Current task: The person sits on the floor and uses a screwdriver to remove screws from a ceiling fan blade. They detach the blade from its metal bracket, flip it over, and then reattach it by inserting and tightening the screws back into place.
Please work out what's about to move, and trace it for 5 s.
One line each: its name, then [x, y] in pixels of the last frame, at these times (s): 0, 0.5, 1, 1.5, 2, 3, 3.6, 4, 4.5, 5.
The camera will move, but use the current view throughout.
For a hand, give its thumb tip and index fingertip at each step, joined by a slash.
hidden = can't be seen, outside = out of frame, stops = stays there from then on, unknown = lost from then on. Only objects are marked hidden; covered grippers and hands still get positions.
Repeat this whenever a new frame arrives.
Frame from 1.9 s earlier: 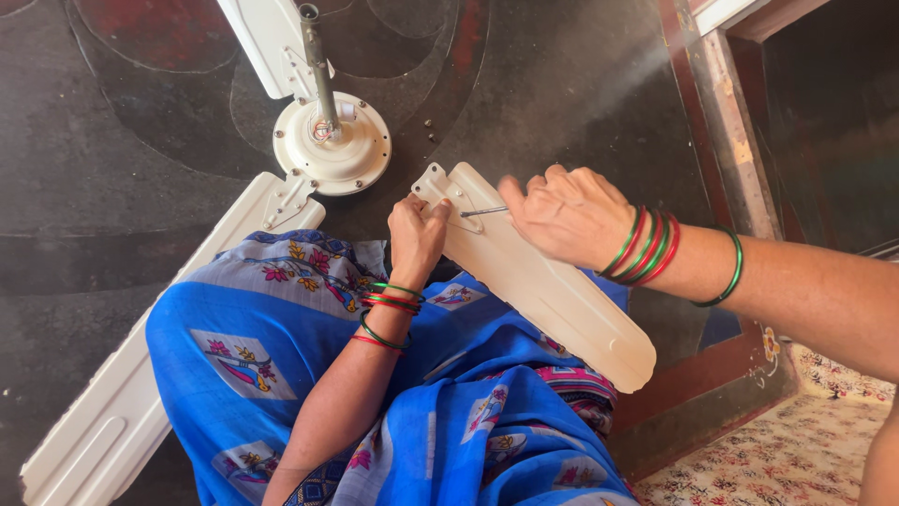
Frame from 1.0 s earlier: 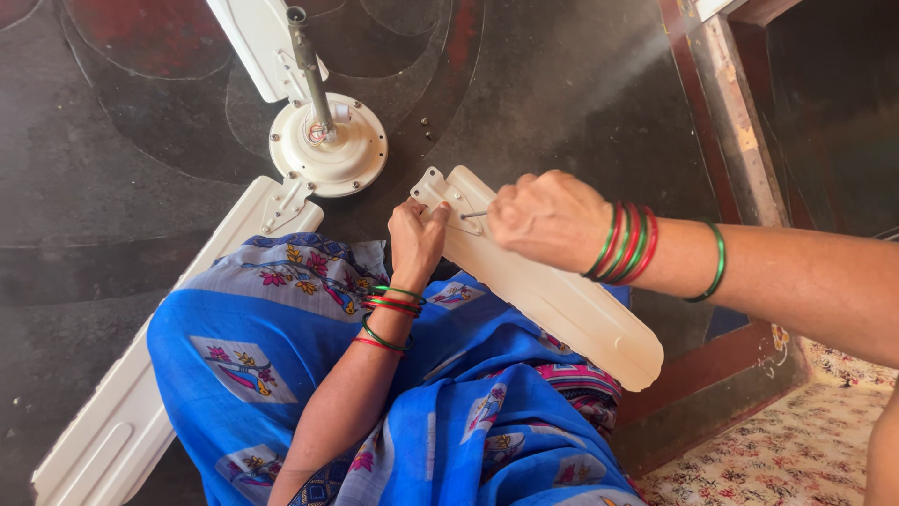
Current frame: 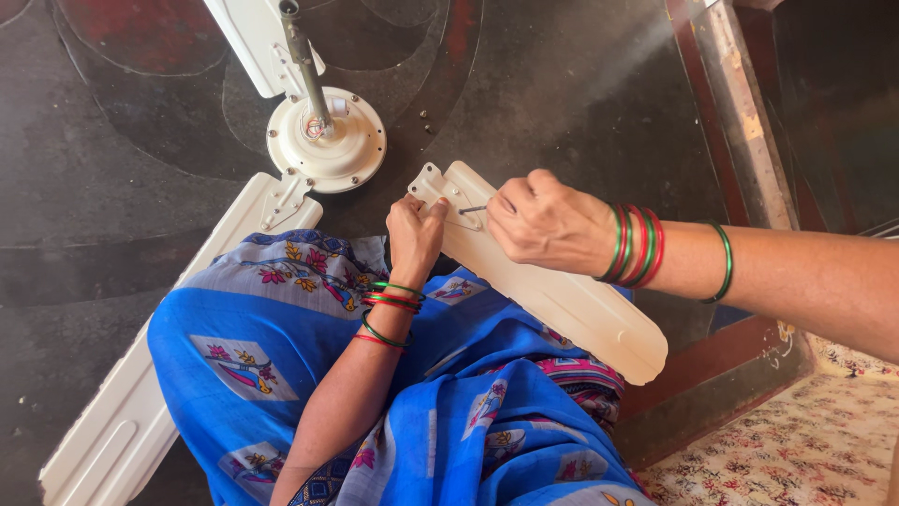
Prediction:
screwdriver with orange handle: [486, 208] [501, 207] [496, 204] [488, 209] [507, 209] [499, 209] [480, 211] [494, 211] [495, 213] [530, 194]
right hand: [515, 220]/[523, 213] [535, 220]/[541, 210] [528, 213]/[527, 204] [517, 225]/[526, 220] [534, 219]/[539, 210] [529, 219]/[537, 209] [511, 230]/[518, 226] [523, 211]/[538, 208] [517, 225]/[525, 225] [548, 209]/[551, 198]

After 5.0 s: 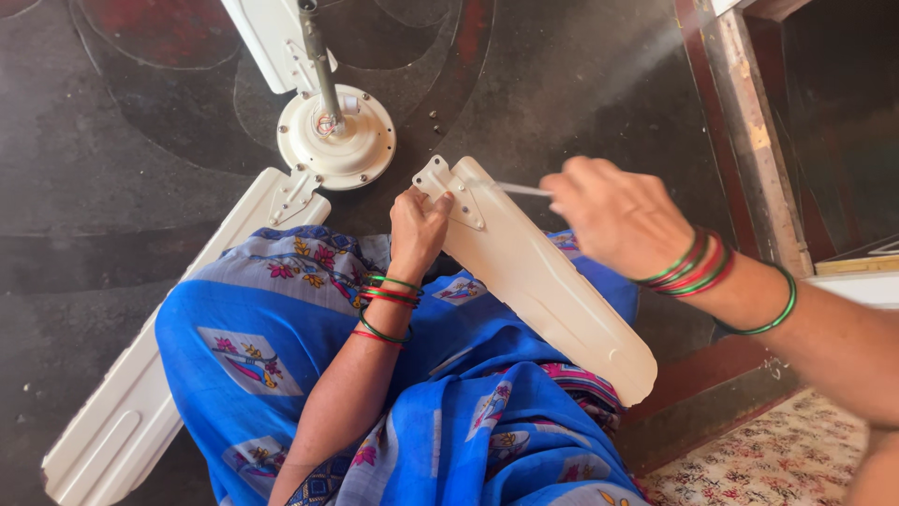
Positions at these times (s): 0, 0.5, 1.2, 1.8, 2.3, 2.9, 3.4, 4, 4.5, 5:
cream fan blade with bracket: [539, 282] [536, 279] [522, 261] [487, 282] [493, 290] [486, 285] [497, 318] [458, 298] [469, 327] [480, 312]
screwdriver with orange handle: [541, 193] [554, 199] [539, 229] [475, 313] [450, 329] [463, 310] [501, 187] [494, 197] [490, 177] [490, 177]
gold decorative blade plate: hidden hidden hidden [422, 226] [430, 218] [423, 230] [424, 238] [429, 253] [399, 244] [420, 228]
left hand: [448, 194]/[441, 194] [447, 193]/[450, 194] [381, 178]/[422, 172] [368, 175]/[424, 173] [374, 174]/[426, 170] [372, 182]/[422, 183] [374, 185]/[424, 185] [370, 184]/[429, 188] [368, 185]/[419, 189] [375, 190]/[420, 189]
right hand: [559, 208]/[563, 197] [529, 244]/[542, 230] [520, 254]/[547, 251] [497, 301]/[486, 294] [466, 328]/[475, 318] [457, 329]/[488, 315] [506, 198]/[511, 196] [486, 210]/[500, 190] [440, 271]/[431, 244] [440, 253]/[436, 220]

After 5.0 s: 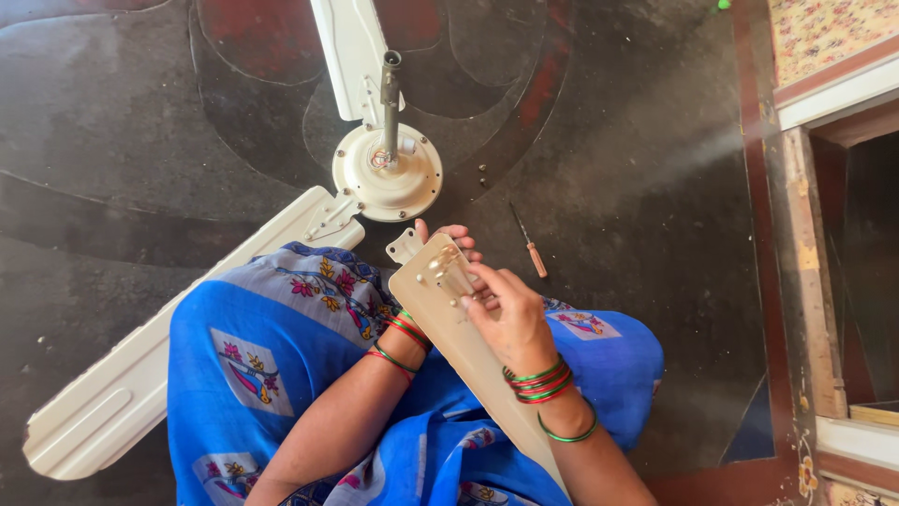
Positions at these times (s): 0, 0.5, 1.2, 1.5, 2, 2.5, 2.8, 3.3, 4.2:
cream fan blade with bracket: [487, 365] [495, 360] [499, 360] [500, 358] [512, 357] [516, 356] [517, 355] [517, 354] [523, 345]
gold decorative blade plate: [454, 273] [482, 263] [489, 265] [487, 266] [475, 280] [461, 278] [459, 277] [457, 278] [467, 272]
right hand: [466, 301]/[470, 269] [500, 282]/[483, 261] [507, 284]/[479, 262] [507, 280]/[483, 265] [489, 292]/[478, 269] [473, 296]/[466, 272] [470, 297]/[461, 271] [467, 298]/[458, 272] [478, 291]/[470, 265]

